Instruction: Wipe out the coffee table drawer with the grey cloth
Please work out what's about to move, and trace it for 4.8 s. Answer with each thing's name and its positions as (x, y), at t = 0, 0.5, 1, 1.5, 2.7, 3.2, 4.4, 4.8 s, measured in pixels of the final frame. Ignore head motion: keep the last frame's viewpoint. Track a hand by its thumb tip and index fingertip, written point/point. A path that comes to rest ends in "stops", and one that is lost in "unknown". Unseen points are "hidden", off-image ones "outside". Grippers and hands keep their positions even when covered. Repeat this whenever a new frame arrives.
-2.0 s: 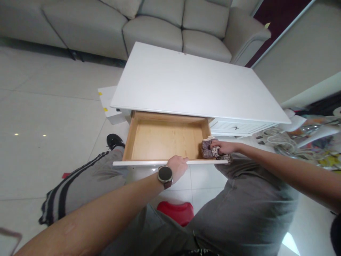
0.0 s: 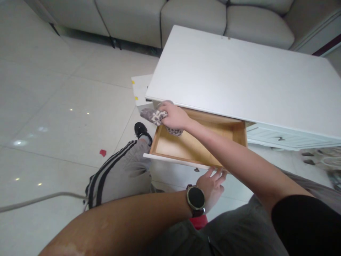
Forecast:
grey patterned cloth: (161, 118) (151, 145) (186, 162) (243, 174) (223, 154) (214, 153) (153, 136) (152, 137)
wooden drawer with white front: (198, 141) (198, 141) (198, 141) (198, 141) (200, 134) stops
left hand: (223, 186)/(220, 186) (219, 187)/(216, 188) (217, 201)/(214, 201) (207, 207)/(204, 210) (205, 203)/(202, 206) (204, 201)/(202, 204) unknown
right hand: (163, 122)/(158, 119) (152, 143)/(146, 143) (199, 173)/(190, 170) (254, 183)/(251, 183) (231, 165)/(225, 160) (221, 162)/(216, 158) (156, 146)/(151, 146) (160, 147)/(149, 147)

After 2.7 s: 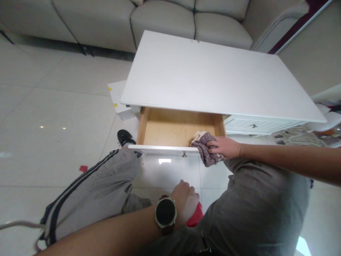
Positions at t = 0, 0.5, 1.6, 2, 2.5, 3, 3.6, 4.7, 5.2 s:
grey patterned cloth: (206, 148) (197, 148) (132, 141) (132, 142) (208, 147) (219, 148) (215, 134) (229, 125) (244, 144)
wooden drawer with white front: (181, 132) (183, 132) (183, 132) (183, 132) (183, 132) (182, 133) (181, 127) stops
right hand: (214, 156)/(208, 153) (205, 156)/(199, 152) (137, 150)/(132, 152) (141, 151)/(130, 153) (214, 157)/(211, 155) (226, 157)/(222, 154) (223, 142)/(216, 140) (237, 131)/(227, 127) (244, 140)/(240, 137)

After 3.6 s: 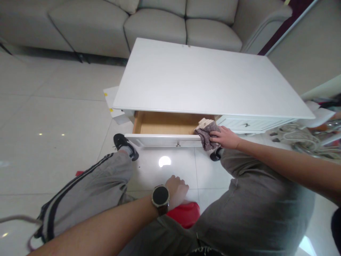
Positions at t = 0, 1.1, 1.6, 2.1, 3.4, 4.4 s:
grey patterned cloth: (208, 134) (220, 125) (236, 143) (228, 123) (196, 131) (194, 134)
left hand: (184, 192)/(182, 193) (161, 131)/(156, 130) (168, 139)/(160, 128) (168, 140)/(163, 127) (184, 144)/(183, 119) (193, 138)/(196, 126)
right hand: (216, 142)/(209, 140) (228, 130)/(218, 126) (235, 138)/(233, 136) (234, 123)/(230, 116) (204, 133)/(195, 127) (200, 141)/(192, 133)

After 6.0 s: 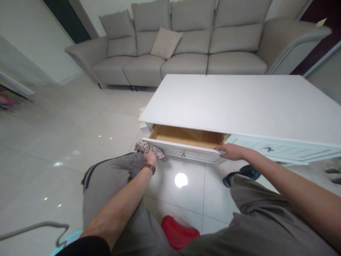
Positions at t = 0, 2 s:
right hand: (221, 155)/(214, 152) (215, 151)/(213, 147)

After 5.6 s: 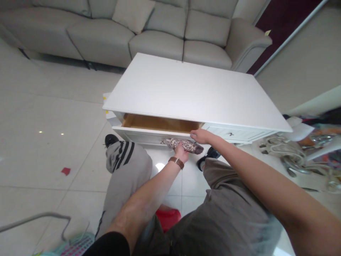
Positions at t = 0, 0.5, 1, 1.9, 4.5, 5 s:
grey patterned cloth: (183, 146) (177, 142) (194, 141) (175, 143) (154, 150) (199, 153)
left hand: (180, 141)/(182, 141) (173, 138)/(173, 137) unknown
right hand: (190, 135)/(190, 136) (192, 131)/(191, 133) (200, 148)/(197, 139) (179, 140)/(174, 134) (158, 147)/(157, 147) (191, 145)/(192, 146)

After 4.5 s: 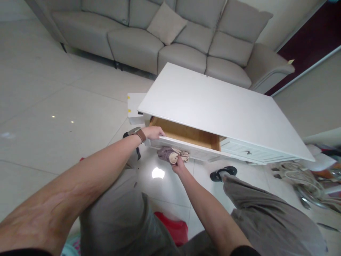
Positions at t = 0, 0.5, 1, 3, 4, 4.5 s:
grey patterned cloth: (172, 156) (216, 166) hidden (155, 136) (183, 143) (165, 153)
left hand: (158, 139)/(166, 140) (158, 138)/(165, 140) (160, 139)/(165, 140) (142, 124)/(144, 126) (153, 125)/(152, 129) (153, 128)/(151, 133)
right hand: (176, 153)/(175, 153) (208, 157)/(209, 158) unknown

